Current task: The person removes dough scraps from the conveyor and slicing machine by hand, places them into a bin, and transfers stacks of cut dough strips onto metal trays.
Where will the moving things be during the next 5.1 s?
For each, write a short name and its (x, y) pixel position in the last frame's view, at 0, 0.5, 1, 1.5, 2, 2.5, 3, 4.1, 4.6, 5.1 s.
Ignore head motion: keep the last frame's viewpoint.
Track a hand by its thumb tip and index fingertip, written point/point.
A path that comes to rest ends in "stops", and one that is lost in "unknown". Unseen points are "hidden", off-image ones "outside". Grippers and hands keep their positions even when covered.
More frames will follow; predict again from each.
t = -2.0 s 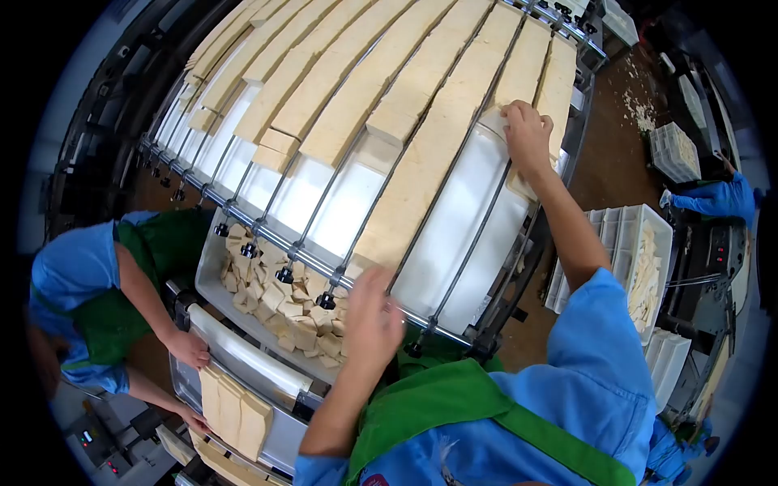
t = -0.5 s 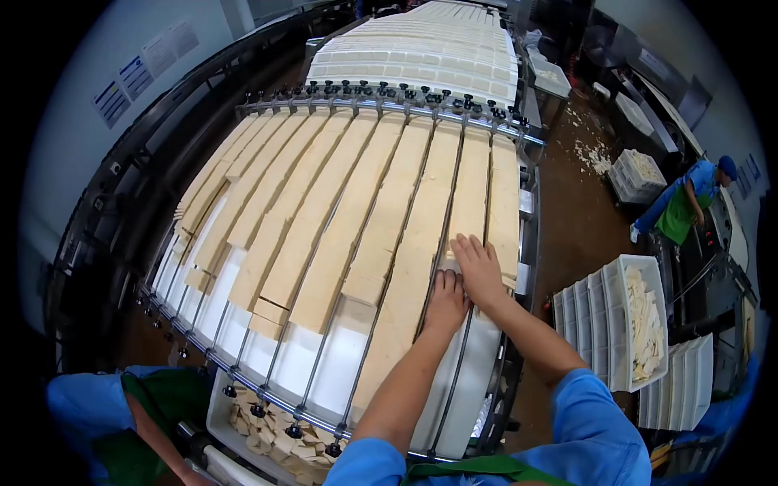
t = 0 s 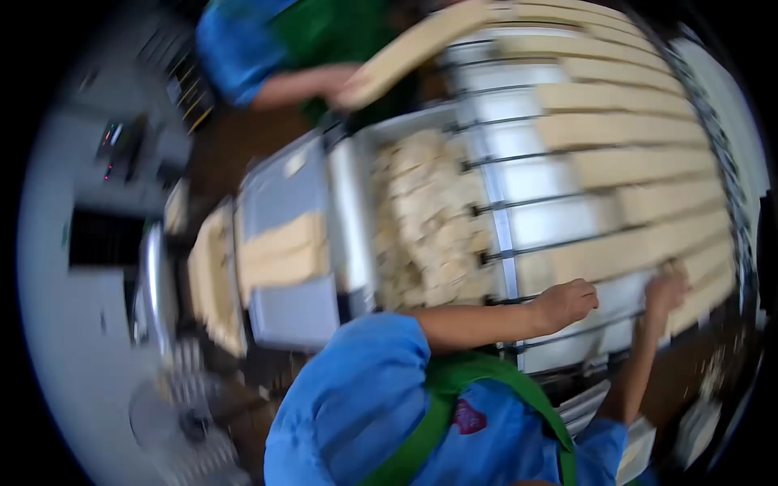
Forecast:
long stack of dough strips: (282, 270) (282, 270) (282, 270) (266, 274) (275, 293) (501, 360) (591, 378) (630, 355) (654, 333) (654, 333)
small stack of dough scraps: hidden hidden hidden hidden hidden hidden (659, 318) (699, 334) (619, 370) hidden
small pale dough scrap: hidden hidden hidden hidden hidden hidden (502, 401) hidden (561, 345) hidden
left hand: (578, 308)/(582, 305) (292, 299)/(284, 290) (243, 278)/(235, 274) (259, 291)/(246, 270) (269, 308)/(249, 288) (431, 368)/(440, 332) (499, 414)/(527, 381) (536, 393)/(559, 365) (543, 347)/(574, 328) (440, 307)/(434, 270)
right hand: (661, 276)/(677, 262) (332, 264)/(352, 236) (322, 254)/(331, 220) (302, 287)/(298, 249) (298, 289)/(291, 275) (552, 376)/(589, 343) (660, 321)/(663, 322) (699, 327)/(706, 339) (608, 379)/(635, 357) (579, 337)/(604, 310)

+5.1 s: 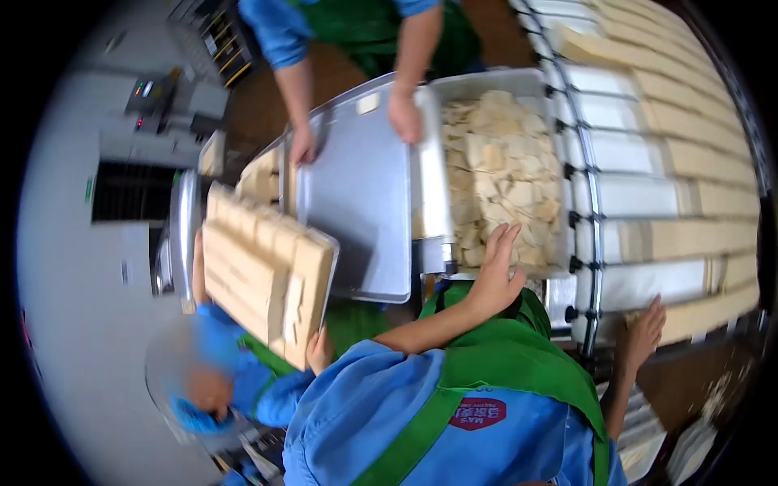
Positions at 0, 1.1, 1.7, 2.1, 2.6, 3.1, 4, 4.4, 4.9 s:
long stack of dough strips: hidden (319, 223) (319, 223) (319, 223) (319, 223) (319, 223) (329, 196) (388, 187) (636, 299)
metal tray of dough strips: (265, 275) (324, 253) (341, 234) (356, 219) (332, 232) (336, 217) (342, 199) stops
left hand: (517, 267)/(517, 226) (284, 319)/(306, 316) (315, 354)/(330, 342) (351, 326)/(364, 320) (350, 324)/(348, 325) (320, 305)/(331, 299) (339, 265)/(307, 251) (353, 249)/(320, 237) (577, 340)/(607, 302)
right hand: (631, 322)/(658, 298) (448, 318)/(456, 301) (436, 287)/(445, 281) (423, 257)/(441, 259) (388, 220)/(397, 202) (379, 163)/(391, 144) (324, 139)/(353, 115) (404, 136)/(443, 111) (692, 283)/(687, 290)

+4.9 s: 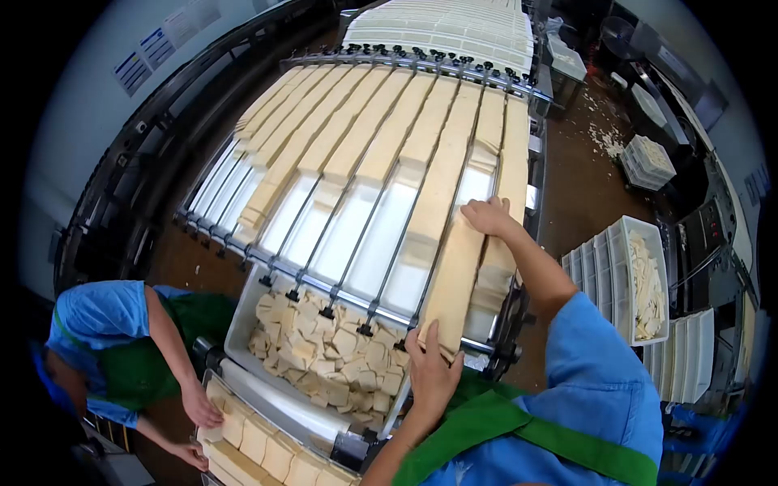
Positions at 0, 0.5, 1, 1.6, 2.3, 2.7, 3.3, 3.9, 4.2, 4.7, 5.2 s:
long stack of dough strips: (452, 279) (467, 227) (471, 216) hidden hidden hidden (479, 182) (479, 182) hidden hidden hidden
long stack of dough strips: (241, 468) (241, 468) (241, 468) (241, 468) (266, 485) (264, 468) (362, 265) (388, 219) (398, 193) hidden hidden
left hand: (456, 355)/(430, 324) (469, 287)/(461, 260) (466, 272)/(469, 240) (313, 484)/outside outside outside (356, 335)/(327, 309) (378, 265)/(373, 235) (356, 320)/(341, 293) outside (266, 475)/(241, 471)
right hand: (464, 208)/(473, 210) (470, 159)/(479, 154) (466, 161)/(468, 148) (304, 412)/(295, 404) (225, 470)/(210, 443) (235, 459)/(224, 429) (375, 205)/(392, 199) (389, 172)/(404, 153) (366, 229)/(371, 200) (268, 409)/(254, 395) outside

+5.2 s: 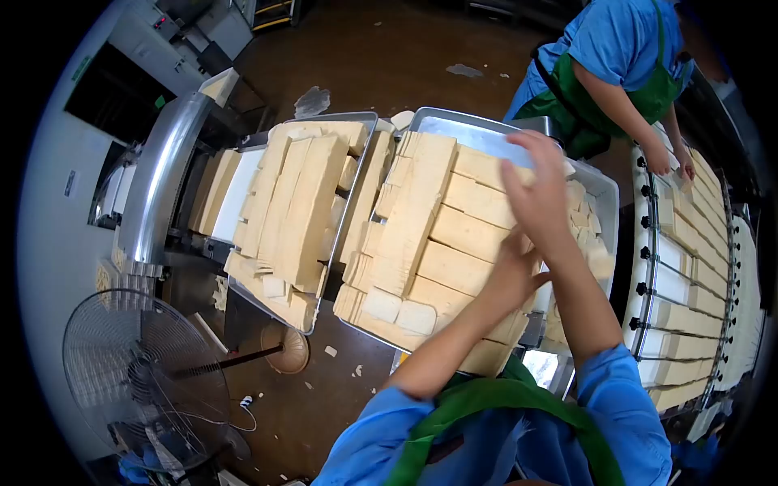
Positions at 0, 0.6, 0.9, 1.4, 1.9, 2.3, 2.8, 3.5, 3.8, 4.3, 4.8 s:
long stack of dough strips: (413, 213) (411, 216) (559, 230) (666, 279) (687, 287) hidden hidden hidden hidden hidden hidden
bunch of pale dough squares: (399, 311) (399, 311) (399, 311) (399, 311) (399, 311) (399, 311) (491, 293) hidden hidden hidden hidden
left hand: (551, 264)/(544, 225) (413, 276)/(372, 255) (489, 268)/(492, 247) (656, 286)/(670, 263) (653, 277)/(664, 258) (521, 296)/(503, 277) (501, 309)/(491, 292) (353, 301)/(341, 286) (370, 325)/(355, 291) (366, 334)/(364, 290) (375, 331)/(370, 293)
right hand: (507, 166)/(513, 140) (428, 156)/(460, 143) (605, 217)/(623, 227) (688, 284)/(687, 292) (665, 277)/(675, 263) (578, 348)/(576, 342) (498, 332)/(505, 300) (498, 362)/(506, 367) (498, 363)/(506, 363) (552, 353)/(575, 338) (468, 383)/(494, 332)

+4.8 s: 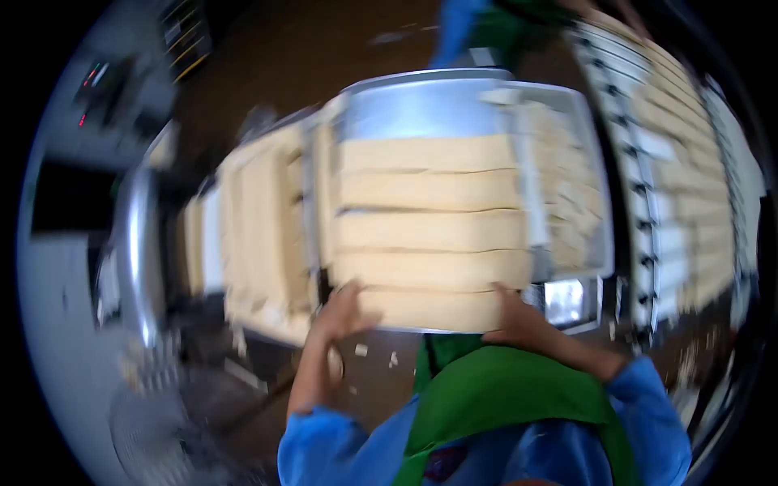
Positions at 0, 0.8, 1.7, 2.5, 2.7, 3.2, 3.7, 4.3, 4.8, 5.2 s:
long stack of dough strips: (428, 310) (612, 219) (664, 140) (672, 141) (674, 142) (679, 144) (686, 141) hidden hidden hidden
left hand: (379, 321)/(362, 285) (505, 254)/(471, 212) (640, 145)/(645, 124) (641, 143)/(643, 124) (642, 146)/(644, 125) (644, 150)/(651, 134) (624, 168)/(625, 146) (329, 270)/(310, 264) (377, 292)/(352, 247) (386, 306)/(367, 265)
right hand: (488, 341)/(497, 281) (624, 243)/(652, 194) (676, 136)/(678, 147) (676, 137)/(677, 146) (678, 138)/(680, 146) (680, 138)/(686, 143) (645, 164)/(648, 145) (516, 259)/(524, 233) (491, 302)/(498, 250) (491, 281)/(485, 253)

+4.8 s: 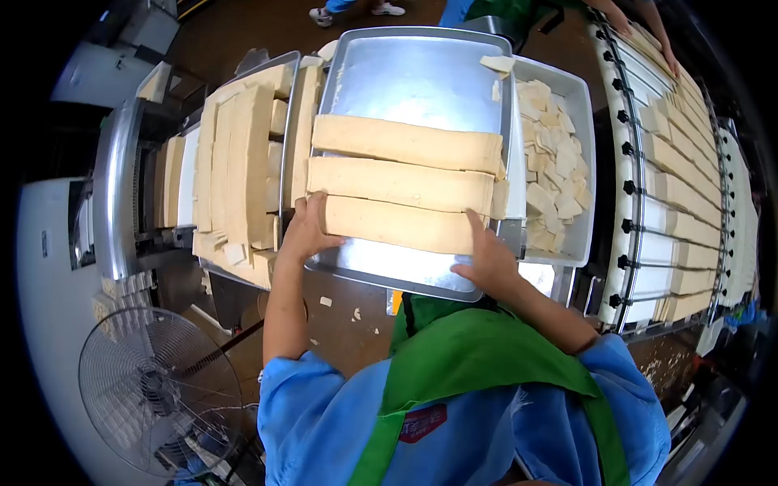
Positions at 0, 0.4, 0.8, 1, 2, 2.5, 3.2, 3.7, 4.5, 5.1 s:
long stack of dough strips: (395, 225) (388, 238) (571, 226) (633, 236) (650, 247) (653, 247) hidden hidden hidden hidden
left hand: (341, 241)/(321, 192) (349, 257)/(334, 212) (518, 241)/(510, 199) (607, 255)/(626, 217) (647, 271)/(661, 244) (648, 260)/(663, 248) (505, 211)/(488, 186) (319, 176)/(294, 169) (364, 198)/(341, 146) (368, 235)/(335, 192)
right hand: (456, 269)/(472, 217) (460, 248)/(458, 217) (624, 262)/(654, 234) (675, 254)/(685, 252) (683, 247)/(679, 251) (685, 245)/(691, 243) (544, 213)/(548, 187) (496, 185)/(499, 160) (505, 195)/(512, 145) (465, 199)/(469, 143)

